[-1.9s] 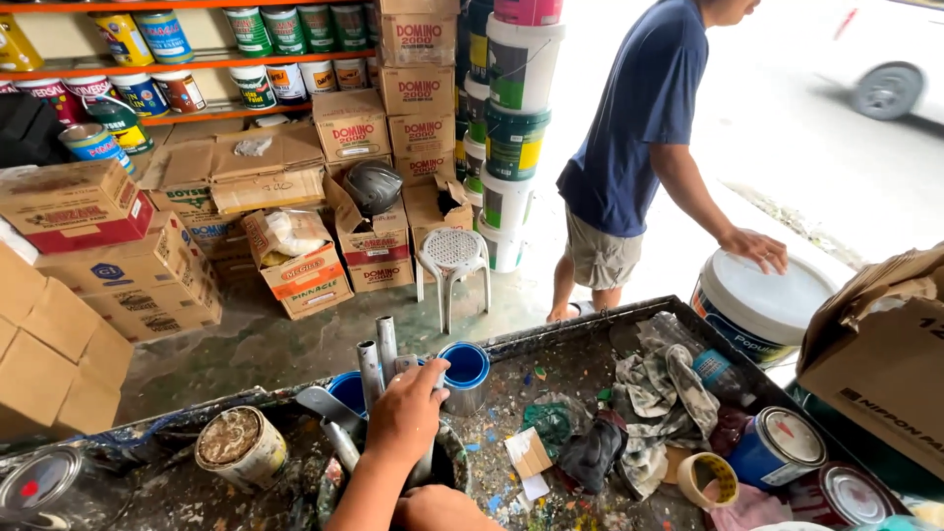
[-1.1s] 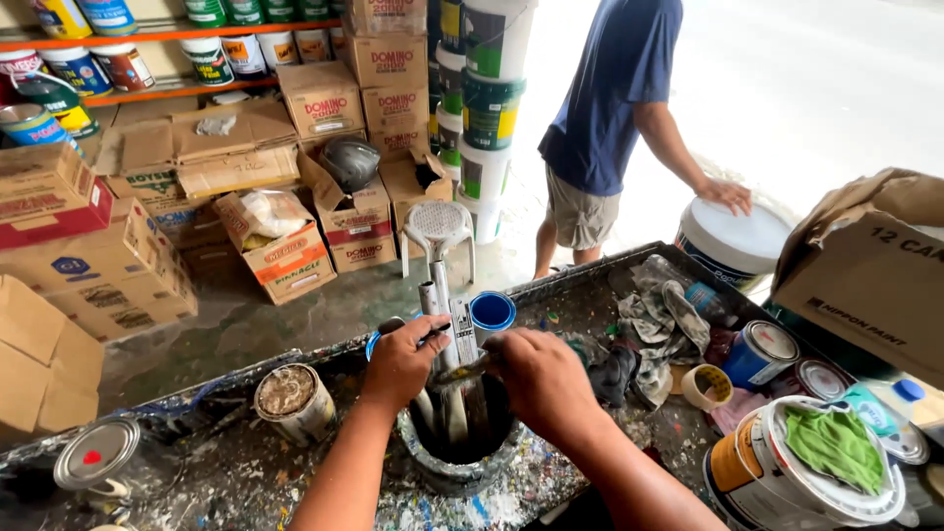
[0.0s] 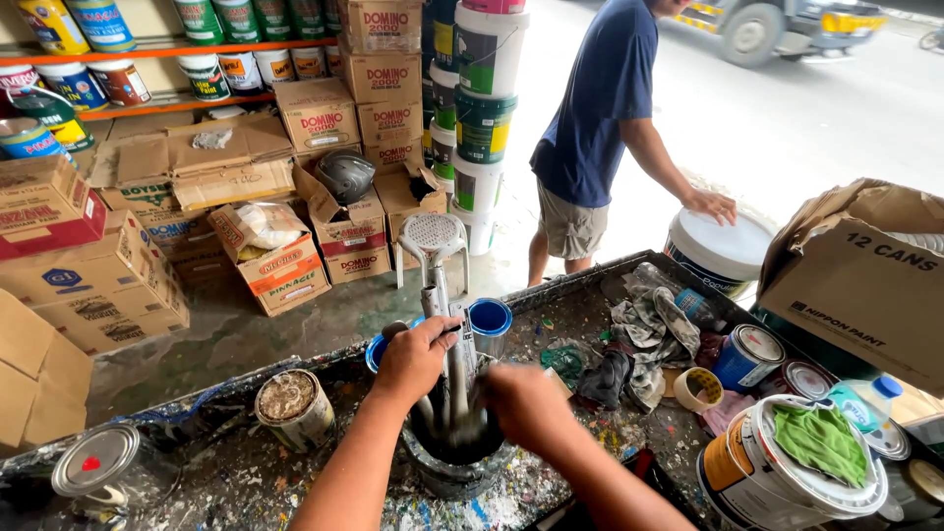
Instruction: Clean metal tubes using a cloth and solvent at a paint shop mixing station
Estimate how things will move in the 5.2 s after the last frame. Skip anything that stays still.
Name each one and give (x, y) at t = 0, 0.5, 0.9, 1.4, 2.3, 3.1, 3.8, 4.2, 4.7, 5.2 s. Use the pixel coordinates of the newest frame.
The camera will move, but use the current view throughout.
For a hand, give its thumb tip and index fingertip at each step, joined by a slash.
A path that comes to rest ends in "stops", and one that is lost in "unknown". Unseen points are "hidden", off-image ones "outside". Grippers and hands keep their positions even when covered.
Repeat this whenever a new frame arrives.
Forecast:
flattened metal stirring tube: (456, 369) (456, 364) (463, 376) (466, 372) (465, 378) (464, 364) (462, 374) (463, 373) (429, 407) (451, 388)
small paint-stained brush: (475, 413) (476, 402) (481, 425) (484, 418) (481, 429) (478, 410) (487, 422) (485, 438) stops
left hand: (453, 336)/(460, 319) (461, 314)/(435, 317) (479, 324)/(453, 309) (466, 320)/(448, 320) (463, 321)/(462, 312) (460, 308)/(461, 314) (470, 305)/(449, 307) (472, 315)/(456, 308) (410, 349)/(384, 358) (449, 327)/(419, 308)
right hand: (493, 393)/(486, 399) (498, 376)/(493, 385) (489, 399)/(490, 408) (495, 393)/(506, 396) (490, 412)/(493, 407) (495, 386)/(500, 389) (502, 407)/(502, 403) (496, 429)/(499, 428) (494, 444)/(489, 419) (491, 442)/(494, 423)

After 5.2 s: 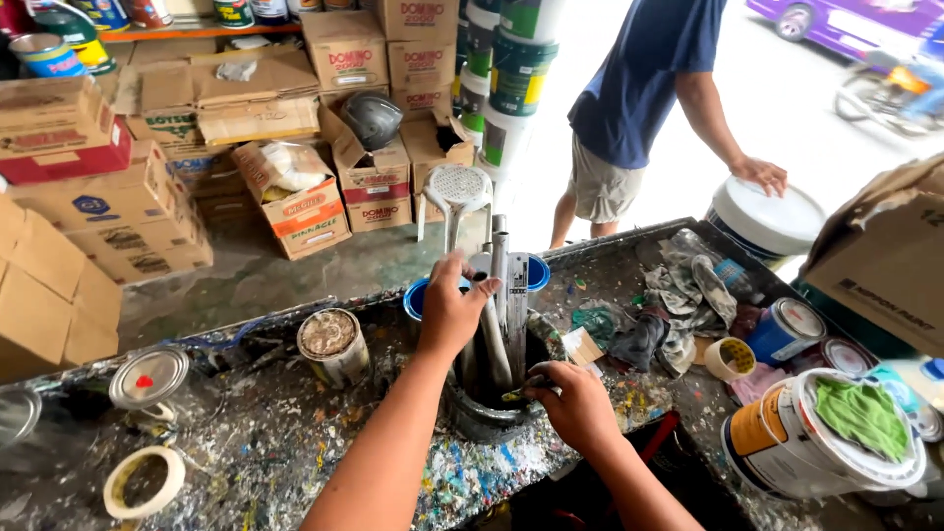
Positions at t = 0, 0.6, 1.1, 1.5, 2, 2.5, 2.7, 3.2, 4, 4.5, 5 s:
flattened metal stirring tube: (494, 336) (511, 328) (505, 325) (507, 336) (504, 338) (501, 332) (500, 322) (506, 337) (506, 306) (504, 314) (510, 306)
small paint-stained brush: (524, 389) (530, 333) (529, 351) (533, 310) (525, 307) (520, 309) (506, 379) (538, 302) (521, 387) (521, 362) (520, 350)
left hand: (497, 275)/(466, 256) (523, 285)/(493, 282) (506, 279)/(484, 279) (500, 280)/(477, 282) (492, 278)/(499, 271) (496, 275)/(507, 267) (511, 287)/(512, 266) (525, 269)/(518, 256) (497, 230)/(496, 213) (505, 273)/(517, 259) (522, 241)/(521, 229)
right hand: (528, 391)/(532, 374) (548, 333)/(542, 337) (541, 337)/(546, 339) (537, 315)/(541, 303) (537, 305)/(538, 295) (538, 311)/(533, 293) (510, 382)/(520, 379) (555, 307)/(554, 294) (515, 393)/(521, 381) (538, 353)/(538, 346) (539, 345)/(542, 336)

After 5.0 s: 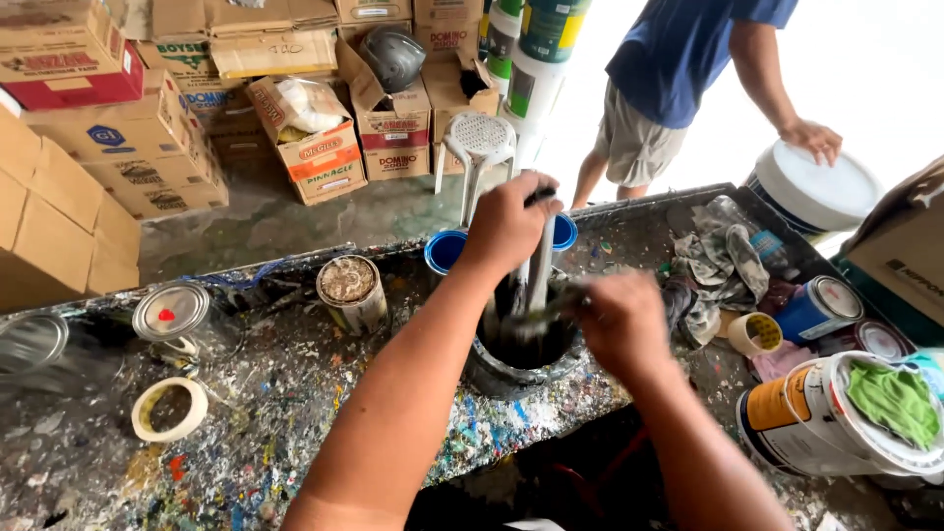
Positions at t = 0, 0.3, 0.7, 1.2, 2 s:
flattened metal stirring tube: (540, 265) (537, 253) (537, 238) (523, 263) (528, 261)
small paint-stained brush: (546, 311) (552, 299) (544, 328) (527, 351) (550, 295)
left hand: (559, 196)/(558, 183) (569, 162)/(568, 147) (566, 136)/(566, 120) (529, 188)/(523, 167) (577, 210)/(527, 190)
right hand: (567, 308)/(571, 298) (573, 302)/(578, 288) (559, 326)/(553, 313) (520, 362)/(533, 353) (562, 298)/(565, 286)

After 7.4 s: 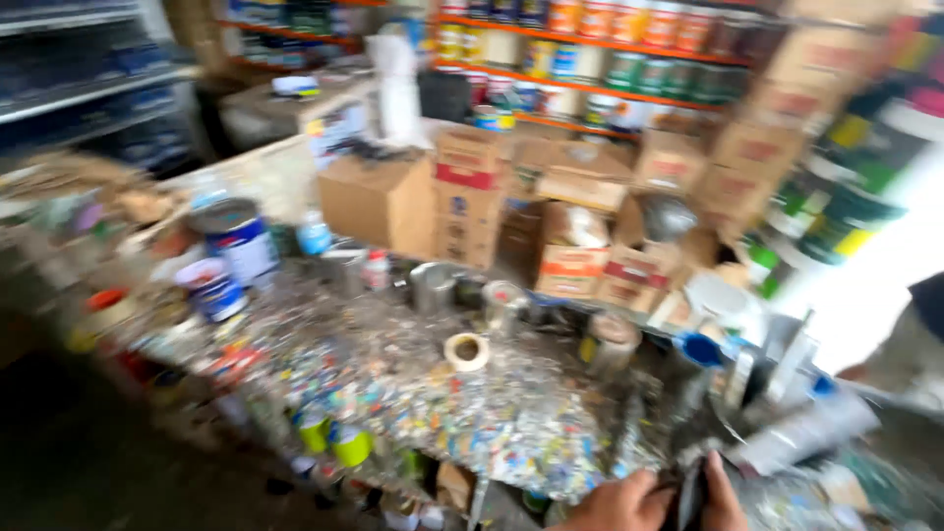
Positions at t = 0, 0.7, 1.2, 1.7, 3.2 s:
flattened metal stirring tube: (789, 440) outside (771, 412) (786, 405) outside
dark gray cloth: (693, 487) (852, 495) (709, 516) outside outside
left hand: (676, 489)/(651, 503) outside (641, 452)/(650, 475) (806, 333)/(812, 363) outside
right hand: (707, 454)/(677, 451) (891, 460)/(866, 466) (697, 500)/(694, 509) outside outside

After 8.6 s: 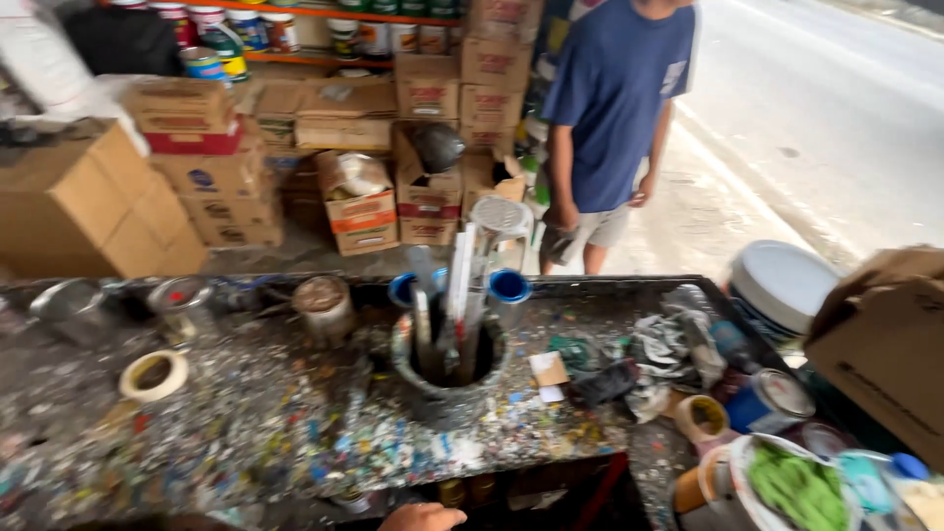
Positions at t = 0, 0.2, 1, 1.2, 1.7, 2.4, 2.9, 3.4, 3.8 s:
small paint-stained brush: hidden hidden hidden hidden hidden (474, 372) (464, 377) (446, 371) (446, 376)
slim silver metal tube: hidden hidden hidden hidden hidden (450, 295) (450, 295) (448, 329) (445, 327)
left hand: outside/(470, 514) outside/(414, 520) (358, 414)/(365, 399) (406, 340)/(408, 332) (431, 276)/(421, 254) (437, 298)/(434, 282) (438, 303)/(441, 284) (457, 303)/(461, 300) (460, 307)/(460, 296)

